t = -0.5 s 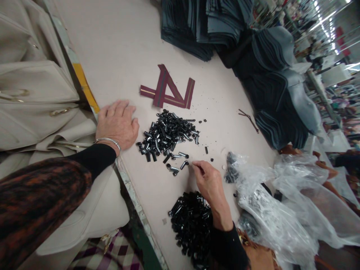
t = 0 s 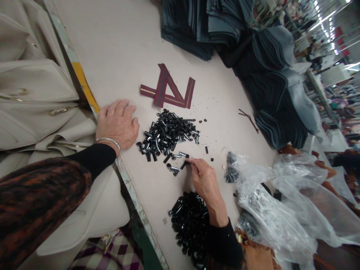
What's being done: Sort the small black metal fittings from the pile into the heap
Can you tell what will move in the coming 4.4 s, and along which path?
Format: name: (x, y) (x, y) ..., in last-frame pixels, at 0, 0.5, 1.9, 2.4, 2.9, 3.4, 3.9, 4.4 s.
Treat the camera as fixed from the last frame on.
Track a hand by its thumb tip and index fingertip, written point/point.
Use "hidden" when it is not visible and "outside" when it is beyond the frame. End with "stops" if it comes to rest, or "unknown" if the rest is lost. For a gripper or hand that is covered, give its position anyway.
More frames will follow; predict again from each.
bunch of black metal fittings: (176, 167) (177, 168) (170, 165) (176, 200) hidden hidden hidden hidden
bunch of black metal fittings: hidden hidden hidden hidden (168, 150) (170, 155) (181, 166) (178, 166)
right hand: (194, 165)/(185, 161) (190, 164)/(181, 160) (166, 163)/(168, 161) (175, 202)/(171, 202) (166, 154)/(163, 146) (166, 160)/(167, 150) (185, 171)/(180, 164) (198, 169)/(190, 165)

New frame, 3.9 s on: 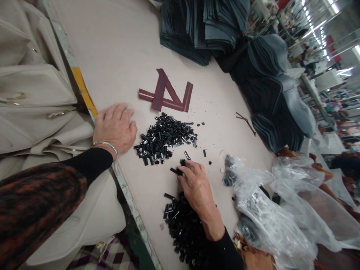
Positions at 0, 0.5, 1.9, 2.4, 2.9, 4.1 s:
bunch of black metal fittings: hidden hidden (166, 154) (178, 159) (192, 164) (196, 169)
right hand: (183, 175)/(178, 167) (196, 172)/(188, 168) (164, 163)/(165, 151) (179, 160)/(174, 156) (200, 165)/(195, 159) (203, 175)/(199, 177)

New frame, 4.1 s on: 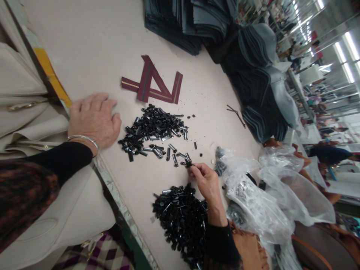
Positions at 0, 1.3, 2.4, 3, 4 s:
bunch of black metal fittings: hidden hidden (137, 146) (138, 149) (150, 154)
right hand: (193, 167)/(189, 169) (174, 161)/(179, 153) (158, 160)/(158, 155) (138, 155)/(134, 143) (159, 157)/(150, 151)

